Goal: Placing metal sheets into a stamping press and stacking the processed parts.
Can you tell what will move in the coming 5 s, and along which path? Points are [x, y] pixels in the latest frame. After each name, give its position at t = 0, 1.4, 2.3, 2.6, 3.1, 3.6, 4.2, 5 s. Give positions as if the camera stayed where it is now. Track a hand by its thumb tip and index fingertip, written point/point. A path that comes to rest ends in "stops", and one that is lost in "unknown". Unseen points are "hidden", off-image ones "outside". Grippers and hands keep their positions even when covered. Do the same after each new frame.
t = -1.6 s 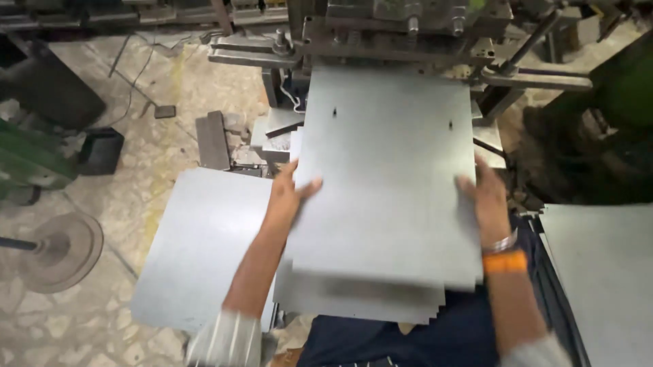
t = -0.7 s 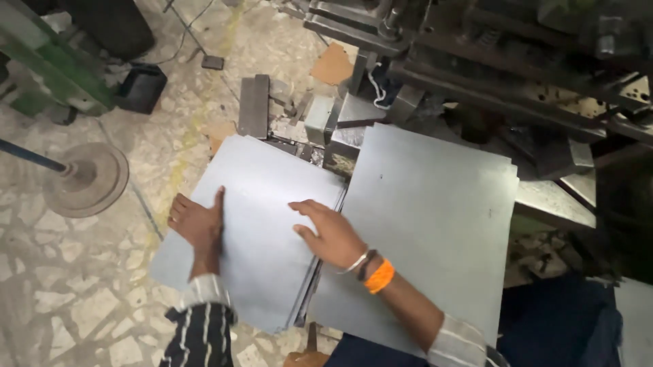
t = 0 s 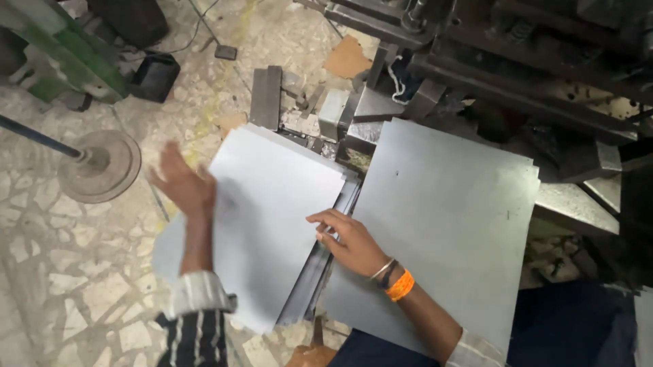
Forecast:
notched metal sheet: [257, 226] [551, 216] [540, 174] [529, 159] [530, 159] [523, 163] [515, 152] [472, 273]
left hand: [201, 167]/[172, 141] [468, 179]/[455, 144] [461, 134]/[443, 123] [465, 111]/[449, 91] [461, 108]/[449, 91] [452, 107]/[442, 93] [453, 97]/[441, 83] [356, 212]/[346, 186]
right hand: [319, 235]/[309, 221] [636, 241]/[642, 219] [637, 187]/[642, 170] [622, 164]/[632, 144] [617, 165]/[618, 151] [607, 164]/[607, 152] [600, 152]/[606, 136] [547, 286]/[563, 265]

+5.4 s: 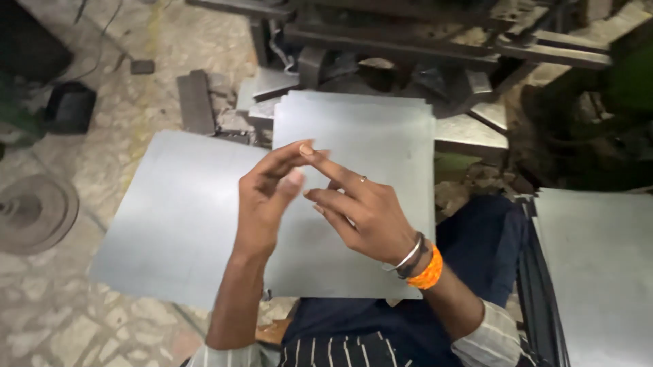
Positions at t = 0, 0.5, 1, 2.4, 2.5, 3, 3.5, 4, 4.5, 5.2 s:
notched metal sheet: [184, 219] [184, 219] [184, 219] [132, 213] [148, 192] [364, 159] [399, 132] [387, 101] [393, 100] [388, 106]
left hand: [306, 171]/[314, 142] [311, 204]/[284, 187] [303, 202]/[272, 169] [41, 197]/[17, 208] [36, 184]/[26, 194] [292, 169]/[285, 141] [314, 127]/[311, 113] [315, 97]/[309, 89] [319, 91]/[309, 88] [318, 87]/[307, 87]
right hand: [319, 199]/[308, 194] [301, 238]/[287, 232] [290, 224]/[298, 229] [246, 214]/[245, 189] [267, 203]/[259, 194] [436, 174]/[441, 158] [475, 122]/[473, 112] [450, 88]/[454, 85] [456, 86]/[459, 81] [450, 86]/[454, 83]

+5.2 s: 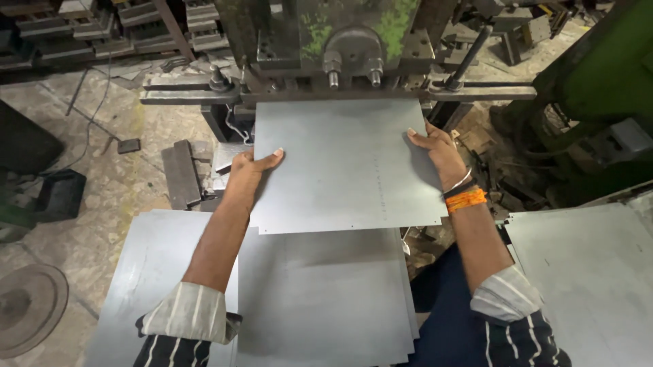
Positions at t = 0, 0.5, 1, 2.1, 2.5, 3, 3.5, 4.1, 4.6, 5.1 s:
notched metal sheet: [345, 163] [352, 213] [351, 322] stops
notched metal sheet: [163, 280] [163, 280] [163, 280] [118, 306] [276, 258] [358, 228] [349, 166] [351, 175] [348, 186] [347, 235]
left hand: [283, 153]/[273, 154] [284, 236]/[266, 207] [196, 267]/[181, 255] outside [182, 257]/[188, 270] [282, 260]/[270, 227] [283, 171]/[266, 154] [280, 175]/[270, 157] [274, 178]/[265, 161] [279, 275]/[258, 252]
right hand: [406, 131]/[409, 127] [423, 209]/[430, 182] [335, 249]/[334, 222] [244, 299]/[260, 297] [360, 273]/[371, 241] [445, 237]/[444, 208] [422, 153]/[426, 136] [426, 159]/[426, 146] [421, 163]/[426, 147] [419, 259]/[428, 225]

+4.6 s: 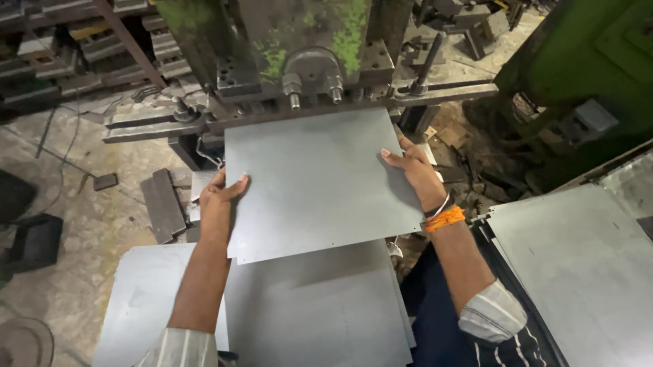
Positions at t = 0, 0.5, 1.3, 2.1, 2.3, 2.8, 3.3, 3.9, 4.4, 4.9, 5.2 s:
notched metal sheet: [316, 181] [320, 229] [326, 270] stops
notched metal sheet: [143, 304] [143, 304] outside [137, 361] [144, 351] [165, 355] [156, 362] stops
left hand: [243, 180]/[233, 165] [252, 270]/[233, 252] [129, 336]/[85, 361] [114, 304]/[74, 295] [123, 304]/[87, 322] [121, 319]/[89, 320] [57, 303]/outside [163, 324]/[125, 322] [156, 321]/[121, 320] [157, 322]/[120, 323] [150, 304]/[115, 299]
right hand: [376, 151]/[382, 135] [382, 240]/[390, 208] [184, 347]/[174, 328] [185, 331]/[179, 325] [180, 334]/[178, 326] [199, 335]/[185, 319] [187, 366]/[212, 324] [206, 346]/[242, 313] [218, 346]/[245, 337] [153, 362]/[198, 322] [153, 362]/[175, 320]

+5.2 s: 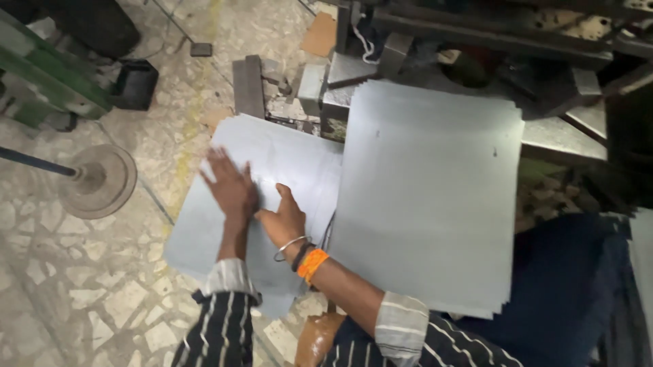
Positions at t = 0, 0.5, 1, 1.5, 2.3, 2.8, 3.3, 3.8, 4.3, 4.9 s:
notched metal sheet: [260, 204] [207, 190] [356, 161] [522, 111] [498, 92] [498, 92] [490, 102] [428, 232] stops
notched metal sheet: hidden [267, 184] [267, 184] [267, 184] [267, 184] [267, 184] [267, 184] [267, 184] [207, 221] [451, 151]
left hand: [249, 164]/[222, 148] [150, 145]/[136, 170] [213, 131]/[228, 131] [412, 114]/[400, 88] [392, 70]/[381, 58] [412, 58]/[400, 45] [409, 102]/[382, 71] [305, 154]/[281, 129] [153, 183]/[135, 208] [338, 140]/[339, 121]
right hand: [257, 211]/[277, 185] [281, 212]/[279, 184] [445, 170]/[447, 183] [594, 117]/[587, 109] [590, 73]/[587, 64] [585, 76]/[582, 69] [576, 107]/[582, 92] [473, 167]/[490, 132] [373, 193]/[366, 168] [533, 178]/[535, 168]

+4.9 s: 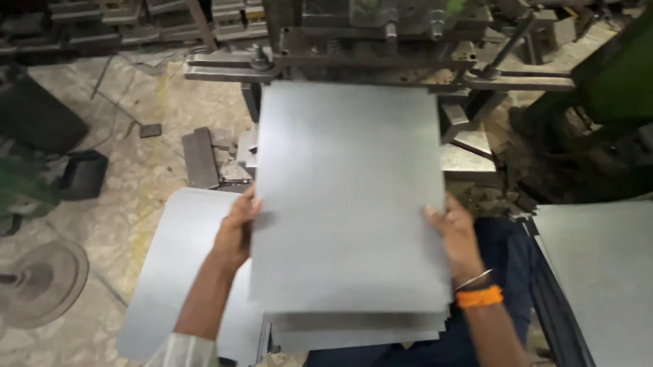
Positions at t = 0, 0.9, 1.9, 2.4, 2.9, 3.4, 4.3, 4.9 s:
notched metal sheet: [349, 196] [387, 140] [377, 137] [374, 146] [345, 245] [350, 249] outside outside
stack of punched metal sheets: [357, 328] [357, 328] [357, 328] [357, 328] [357, 328] [354, 259] outside outside
left hand: [259, 201]/[262, 184] [322, 137]/[314, 130] [309, 123]/[304, 121] [312, 132]/[303, 127] [285, 251]/[258, 236] [280, 232]/[274, 233] outside/[637, 297] [567, 256]/[559, 243]
right hand: [426, 206]/[427, 196] [446, 126]/[448, 124] [434, 119]/[437, 113] [434, 130]/[438, 112] [417, 237]/[434, 216] [410, 227]/[413, 216] outside [627, 254]/[651, 234]

